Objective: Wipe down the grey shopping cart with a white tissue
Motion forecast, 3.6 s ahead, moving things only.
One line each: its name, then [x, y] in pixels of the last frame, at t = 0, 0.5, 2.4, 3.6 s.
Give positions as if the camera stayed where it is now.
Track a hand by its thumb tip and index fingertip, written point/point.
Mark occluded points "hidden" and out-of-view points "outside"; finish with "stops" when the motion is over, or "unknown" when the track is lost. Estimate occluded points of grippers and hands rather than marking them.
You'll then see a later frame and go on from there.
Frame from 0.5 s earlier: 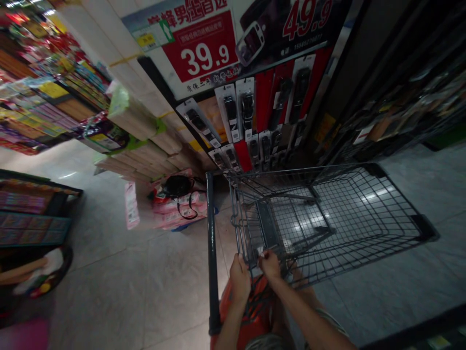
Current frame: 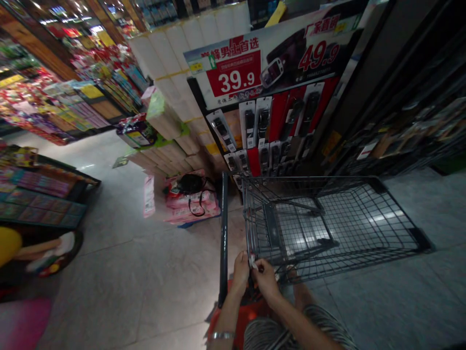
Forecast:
white tissue: [253, 262] [248, 274] [291, 276] [332, 266]
left hand: [248, 245]/[252, 254] [248, 251]/[249, 252] [263, 295]/[267, 286] [301, 292]/[293, 281]
right hand: [254, 265]/[254, 270] [257, 287]/[245, 283] [302, 289]/[289, 283] [347, 276]/[330, 268]

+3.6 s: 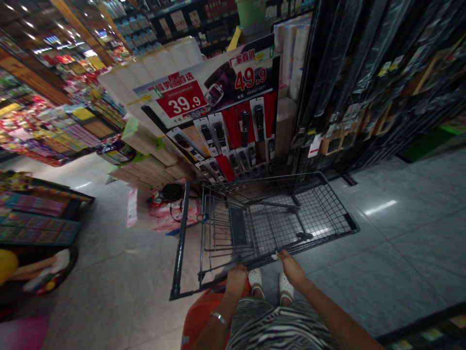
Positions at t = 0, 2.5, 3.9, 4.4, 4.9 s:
grey wire shopping cart: [266, 222] [257, 227] [251, 224] [252, 224] hidden
white tissue: [275, 256] hidden [341, 231] [358, 230] [325, 235]
left hand: [249, 280]/[245, 272] [238, 272]/[242, 268] [305, 255]/[299, 248] [306, 254]/[300, 248] unknown
right hand: [285, 263]/[275, 258] [300, 253]/[297, 248] [352, 233]/[341, 234] [365, 232]/[360, 234] [334, 239]/[327, 241]

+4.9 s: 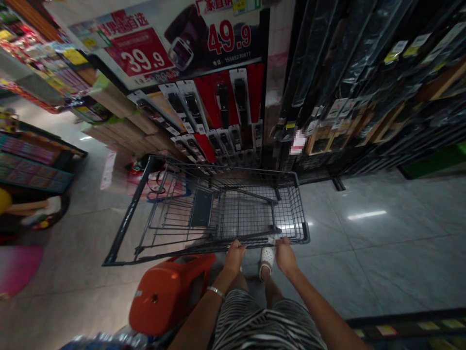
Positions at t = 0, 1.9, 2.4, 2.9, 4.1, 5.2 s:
white tissue: [273, 240] [271, 203] [279, 189] [274, 193] [267, 190] [254, 190]
right hand: [280, 246]/[274, 246] [273, 205]/[270, 205] [279, 192]/[279, 191] [276, 194]/[274, 194] [269, 189]/[269, 189] [255, 190]/[254, 190]

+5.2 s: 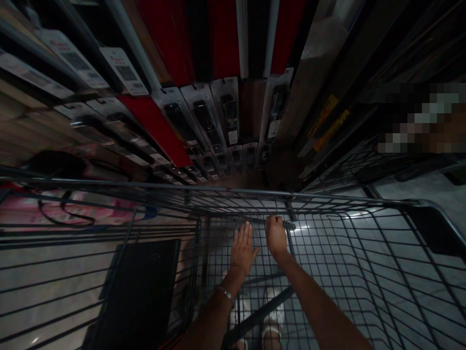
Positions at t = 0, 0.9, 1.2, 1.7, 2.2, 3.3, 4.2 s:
grey wire shopping cart: [229, 267] [228, 270] [228, 269] [228, 273] [228, 274] [229, 274] [230, 277]
white tissue: [268, 221] [253, 231] [257, 247] [255, 255] [293, 225] [273, 247] [295, 255]
left hand: [254, 245]/[251, 224] [255, 255]/[250, 229] [257, 258]/[250, 229] [258, 264]/[250, 229] [259, 264]/[251, 228] [258, 263]/[251, 228] [254, 299]/[264, 277]
right hand: [271, 222]/[268, 221] [259, 244]/[252, 240] [263, 253]/[257, 251] [266, 265]/[257, 261] [295, 229]/[290, 222] [283, 258]/[274, 253] [304, 263]/[298, 262]

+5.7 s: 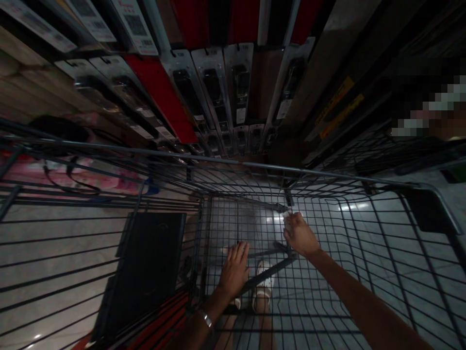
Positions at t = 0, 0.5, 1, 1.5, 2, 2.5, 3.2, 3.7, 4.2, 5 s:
white tissue: [287, 218] [263, 259] [256, 205] [249, 208] [241, 211] [229, 297] [258, 213] [254, 292] [269, 223] [282, 290]
left hand: [245, 265]/[250, 245] [241, 267]/[246, 247] [229, 268]/[245, 247] [221, 269]/[233, 248] [221, 273]/[235, 249] [218, 274]/[232, 248] [234, 277]/[247, 253] [240, 273]/[248, 253] [236, 274]/[248, 253] [261, 271]/[266, 251]
right hand: [289, 227]/[286, 220] [272, 264]/[265, 265] [260, 213]/[255, 208] unknown

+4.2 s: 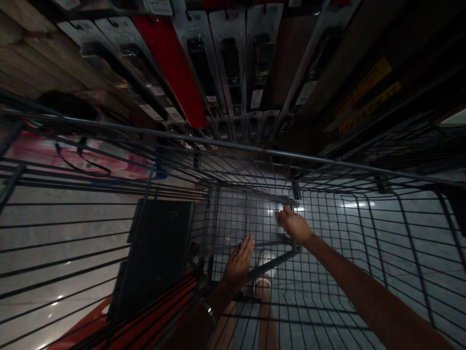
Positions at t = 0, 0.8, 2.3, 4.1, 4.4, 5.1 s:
grey wire shopping cart: [234, 241] [236, 242] [235, 246] [232, 242] [233, 236] [313, 282]
white tissue: [277, 215] [286, 279] hidden [336, 277] [350, 259] outside
left hand: [241, 261]/[254, 242] [267, 260]/[272, 242] [272, 252]/[275, 249] [260, 284]/[265, 284] [256, 287]/[266, 280] [349, 195]/[389, 158]
right hand: [282, 220]/[278, 219] [299, 287]/[287, 288] unknown

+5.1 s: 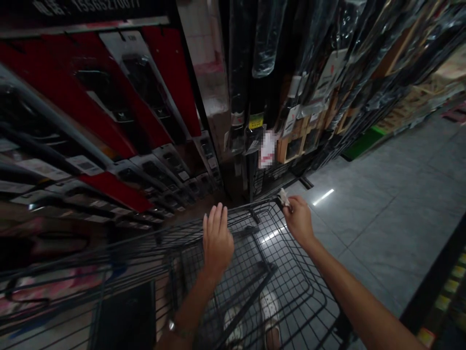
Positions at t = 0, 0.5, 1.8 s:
grey wire shopping cart: [204, 287] [212, 280] [218, 276]
white tissue: [284, 198] [230, 205] [268, 194]
left hand: [224, 229]/[226, 207] [224, 218]/[226, 208] [222, 220]/[222, 209]
right hand: [288, 205]/[280, 204] [234, 210]/[231, 210] [275, 202]/[267, 194]

